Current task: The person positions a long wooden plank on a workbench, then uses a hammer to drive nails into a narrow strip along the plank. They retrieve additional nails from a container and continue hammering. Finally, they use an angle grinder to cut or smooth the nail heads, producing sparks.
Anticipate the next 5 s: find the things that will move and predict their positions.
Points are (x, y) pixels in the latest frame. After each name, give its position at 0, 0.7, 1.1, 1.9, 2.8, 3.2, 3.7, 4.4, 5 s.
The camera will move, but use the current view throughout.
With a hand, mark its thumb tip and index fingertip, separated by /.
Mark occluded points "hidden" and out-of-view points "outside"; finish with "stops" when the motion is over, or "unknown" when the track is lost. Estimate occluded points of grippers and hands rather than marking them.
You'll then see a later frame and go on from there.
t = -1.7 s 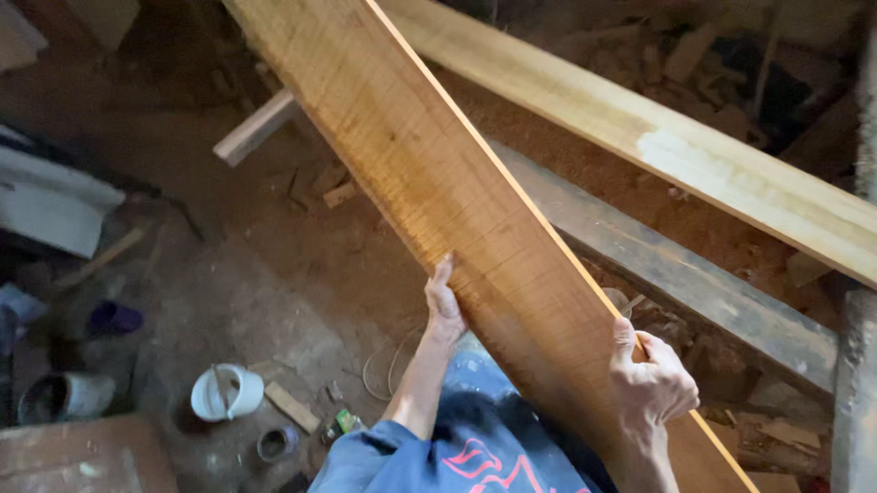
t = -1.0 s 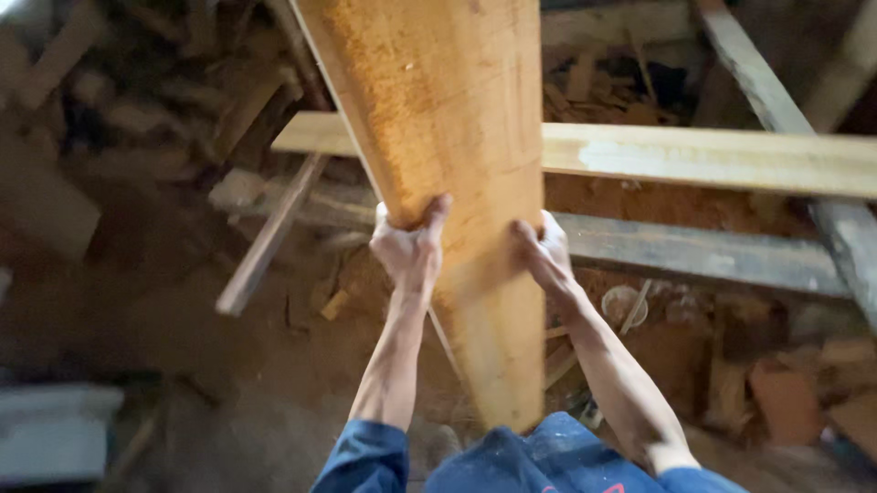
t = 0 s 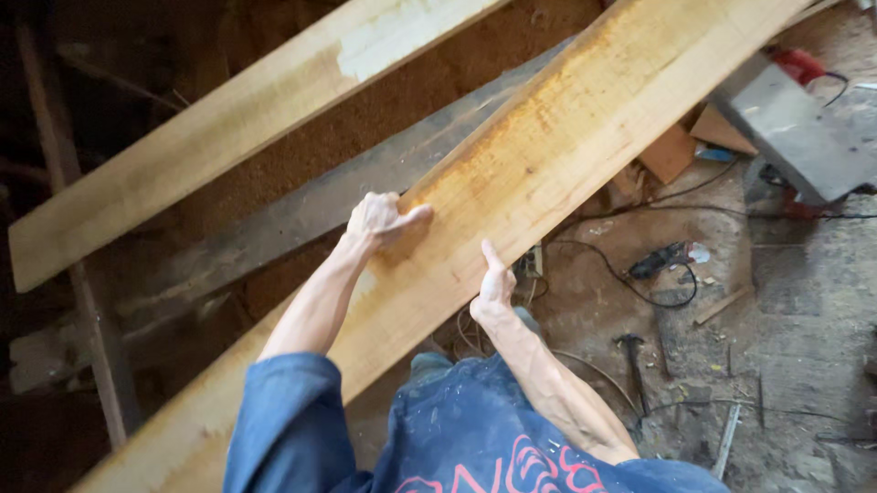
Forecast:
long wooden plank with orange-stained edge: (459, 226) (416, 279) (306, 352) stops
wooden marking gauge: hidden hidden hidden hidden hidden hidden (604, 245) (604, 245) (611, 264)
left hand: (430, 214)/(394, 215) (433, 250)/(400, 227) outside outside (313, 481)/(320, 481) (417, 434)/(419, 441) (573, 364)/(568, 361) (548, 300)/(547, 309) (563, 306)/(548, 303)
right hand: (488, 243)/(490, 241) (467, 274)/(476, 267) (389, 437)/(396, 431) (382, 468)/(390, 455) (482, 464)/(485, 461) outside (630, 462)/(623, 472) (569, 272)/(573, 274) (598, 299)/(592, 303)

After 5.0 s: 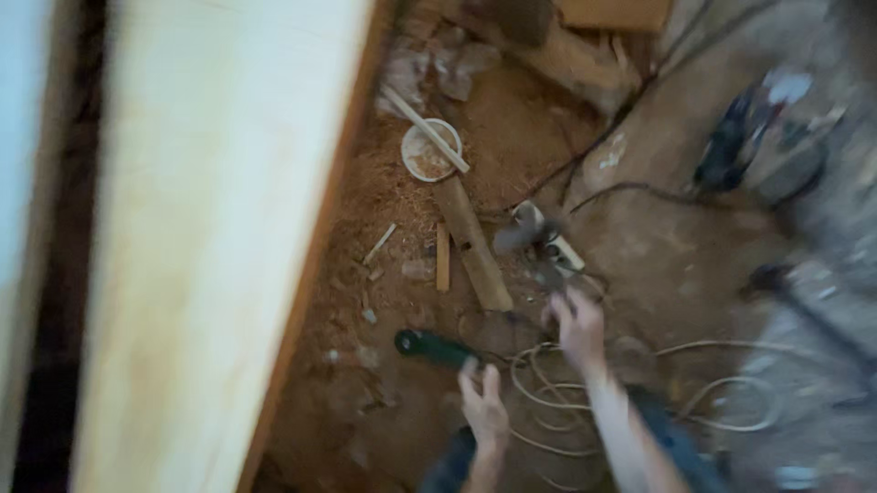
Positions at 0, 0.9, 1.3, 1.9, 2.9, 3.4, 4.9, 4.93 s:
long wooden plank with orange-stained edge: (226, 219) (226, 219) outside outside outside (402, 404) (356, 472) outside
wooden marking gauge: (532, 241) outside outside outside hidden hidden hidden hidden
left hand: (489, 368)/(473, 359) outside outside outside outside/(401, 347) unknown
right hand: (556, 300)/(551, 306) outside outside outside unknown

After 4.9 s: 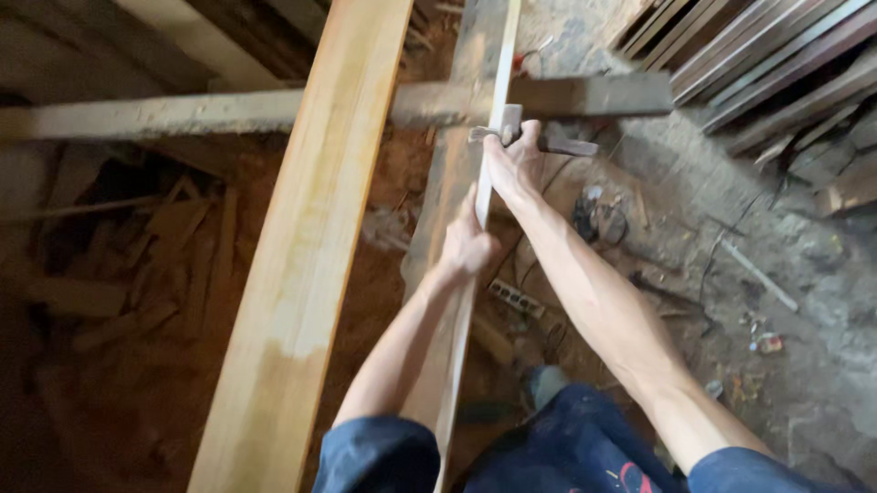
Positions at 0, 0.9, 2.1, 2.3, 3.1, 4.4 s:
long wooden plank with orange-stained edge: (473, 260) (484, 280) (483, 271) (477, 307) (429, 418) (356, 483)
wooden marking gauge: (513, 130) (527, 110) (550, 93) (517, 185) (482, 239) (405, 307)
left hand: (491, 239)/(469, 183) (512, 228)/(483, 172) (513, 206)/(497, 151) (487, 323)/(469, 257) (423, 482)/(415, 415) outside
right hand: (493, 140)/(516, 137) (508, 126)/(531, 113) (522, 100)/(548, 94) (495, 201)/(519, 184) (459, 258)/(502, 231) (381, 346)/(405, 303)

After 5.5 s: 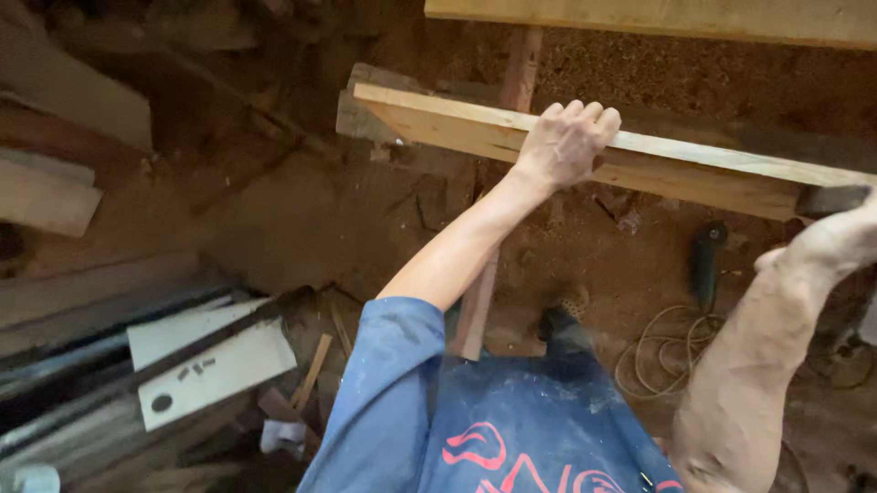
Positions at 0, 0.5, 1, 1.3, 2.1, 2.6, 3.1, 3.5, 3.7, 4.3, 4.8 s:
long wooden plank with orange-stained edge: (658, 162) (829, 158) (853, 137) (833, 130) (648, 189) (638, 202) (607, 215) (633, 243) (675, 295) (800, 360) outside
wooden marking gauge: hidden (753, 149) outside outside (588, 193) (592, 205) (644, 234) (575, 308) (535, 378) (529, 464) outside
left hand: (584, 133)/(597, 124) (572, 85)/(579, 86) (579, 85)/(581, 88) (593, 94)/(592, 92) (523, 194)/(560, 168) (510, 195)/(553, 171) (494, 200)/(538, 182) (503, 223)/(543, 203) (512, 263)/(552, 236) (542, 315)/(548, 294) (577, 413)/(577, 402)

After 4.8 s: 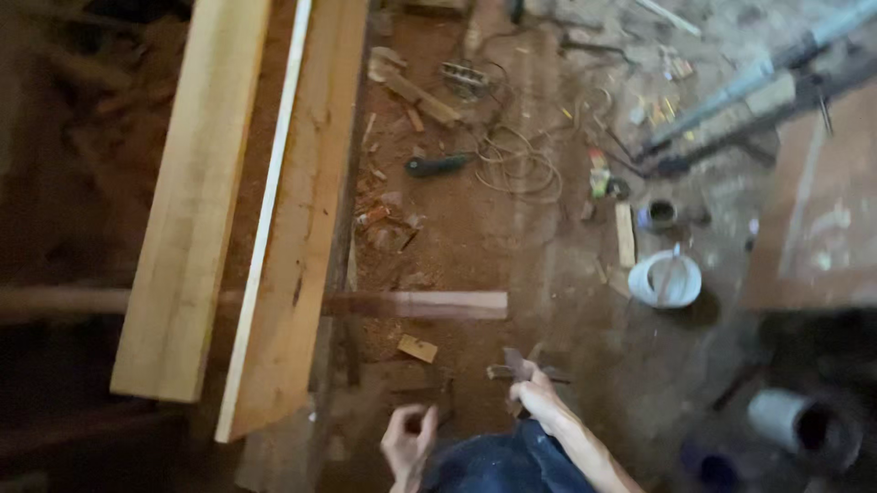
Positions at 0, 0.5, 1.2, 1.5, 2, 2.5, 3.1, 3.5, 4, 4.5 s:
wooden marking gauge: (518, 370) (554, 200) (533, 93) (499, 88) (472, 148) (398, 167) stops
claw hammer with black handle: (592, 49) (592, 49) (592, 49) (592, 49) (592, 49) (592, 49) (592, 49) (566, 52) (551, 27) (399, 53)
left hand: (433, 411)/(423, 412) (548, 161)/(540, 158) (512, 71)/(504, 76) (496, 67)/(490, 73) (473, 87)/(475, 94) (480, 67)/(488, 77) (525, 22)/(516, 30) (555, 52)/(550, 59) (505, 15)/(496, 24) (360, 114)/(351, 113)
right hand: (518, 392)/(514, 366) (564, 193)/(566, 191) (538, 69)/(540, 73) (493, 74)/(501, 72) (469, 131)/(477, 130) (484, 106)/(486, 109) (537, 22)/(537, 5) (553, 1)/(557, 5) outside (395, 34)/(394, 39)

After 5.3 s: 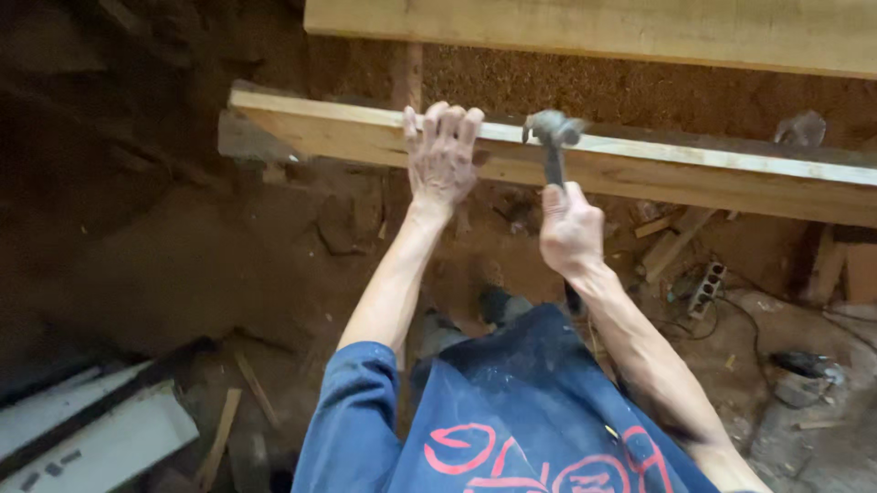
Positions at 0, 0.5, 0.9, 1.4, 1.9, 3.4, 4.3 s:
long wooden plank with orange-stained edge: (589, 162) (617, 163) (614, 164) (604, 150) (609, 152) (662, 166) (683, 174)
claw hammer with black handle: (558, 192) (550, 189) (526, 180) (455, 174) (431, 140) (587, 203) (777, 229)
left hand: (464, 147)/(476, 118) (473, 153)/(471, 110) (467, 146)/(458, 107) (396, 138)/(348, 90) (394, 124)/(339, 81) (476, 141)/(479, 122) (560, 165)/(571, 144)
right hand: (555, 192)/(557, 200) (558, 189)/(562, 195) (527, 174)/(530, 191) (475, 167)/(486, 176) (437, 146)/(449, 149) (588, 190)/(585, 205) (728, 213)/(713, 226)

